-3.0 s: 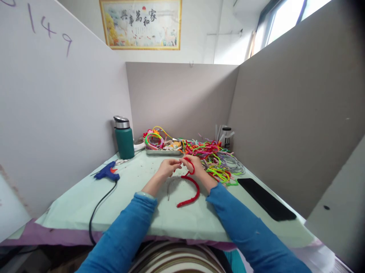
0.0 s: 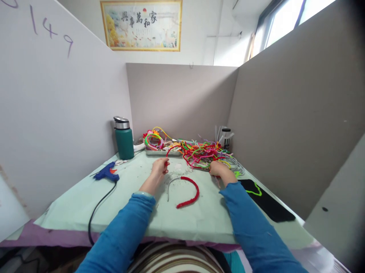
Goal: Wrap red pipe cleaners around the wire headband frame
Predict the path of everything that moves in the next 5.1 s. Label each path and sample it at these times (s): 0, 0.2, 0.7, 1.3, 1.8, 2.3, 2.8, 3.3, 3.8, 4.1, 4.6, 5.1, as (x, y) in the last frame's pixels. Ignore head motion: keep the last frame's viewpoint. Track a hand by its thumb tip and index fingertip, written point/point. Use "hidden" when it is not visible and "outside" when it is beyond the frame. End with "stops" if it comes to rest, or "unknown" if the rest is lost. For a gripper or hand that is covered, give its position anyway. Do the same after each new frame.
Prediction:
red-handled scissors: hidden hidden (213, 150) (201, 157) (187, 164) (186, 165) (185, 164) stops
right hand: (214, 175)/(214, 176) (212, 171)/(213, 173) (210, 152)/(212, 156) (202, 149)/(197, 152) (184, 170)/(183, 158) (187, 170)/(184, 162) (188, 170)/(184, 161) (187, 170)/(184, 161) stops

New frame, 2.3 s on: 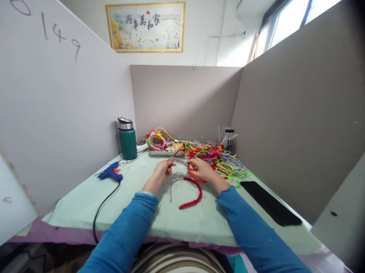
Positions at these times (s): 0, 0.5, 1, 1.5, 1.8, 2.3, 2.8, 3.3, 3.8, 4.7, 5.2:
red pipe cleaner: (181, 150) (182, 149) (181, 147) (181, 145) (181, 146) (180, 146) (180, 145) (180, 148) (179, 145) (179, 146) (172, 146)

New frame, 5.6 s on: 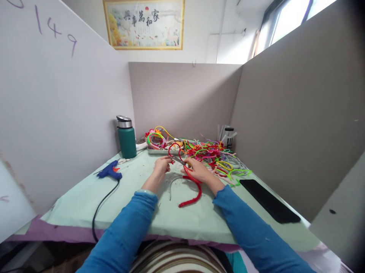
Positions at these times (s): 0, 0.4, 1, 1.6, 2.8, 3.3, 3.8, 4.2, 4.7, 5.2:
red pipe cleaner: (175, 144) (173, 144) (179, 151) (185, 162) (180, 150) (180, 150) (180, 149) (180, 149) (180, 149) (178, 151)
left hand: (173, 161)/(174, 159) (173, 160)/(173, 159) (174, 159)/(175, 160) (183, 165)/(185, 168) (175, 161)/(174, 160) stops
right hand: (182, 171)/(183, 163) (183, 172)/(183, 165) (187, 166)/(185, 162) (184, 166)/(184, 158) (187, 170)/(187, 160) (188, 169)/(187, 159) (189, 167)/(187, 159) (189, 168)/(187, 159) (186, 170)/(186, 160) (184, 170)/(185, 161)

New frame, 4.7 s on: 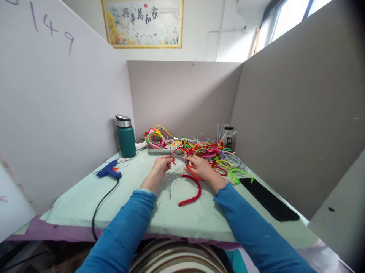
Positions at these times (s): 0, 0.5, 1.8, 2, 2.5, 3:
red pipe cleaner: (180, 148) (178, 150) (168, 145) stops

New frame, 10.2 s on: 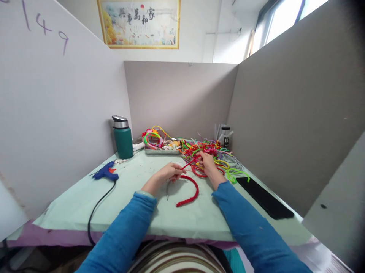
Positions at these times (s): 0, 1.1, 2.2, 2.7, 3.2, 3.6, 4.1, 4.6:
red pipe cleaner: (193, 159) (199, 158) (189, 152) (191, 151) (188, 148) (186, 145) (185, 154) (182, 154)
left hand: (184, 174)/(186, 174) (184, 171)/(187, 170) (181, 169)/(182, 171) (177, 174)/(178, 174) (177, 174)/(179, 175) (179, 173)/(180, 175) (183, 171)/(179, 174) (185, 172)/(180, 175)
right hand: (199, 150)/(198, 155) (210, 149)/(209, 153) (184, 161)/(188, 167) (183, 162)/(187, 167) (184, 161)/(188, 167) (185, 159)/(190, 165) (183, 160)/(188, 167) (182, 162)/(186, 168)

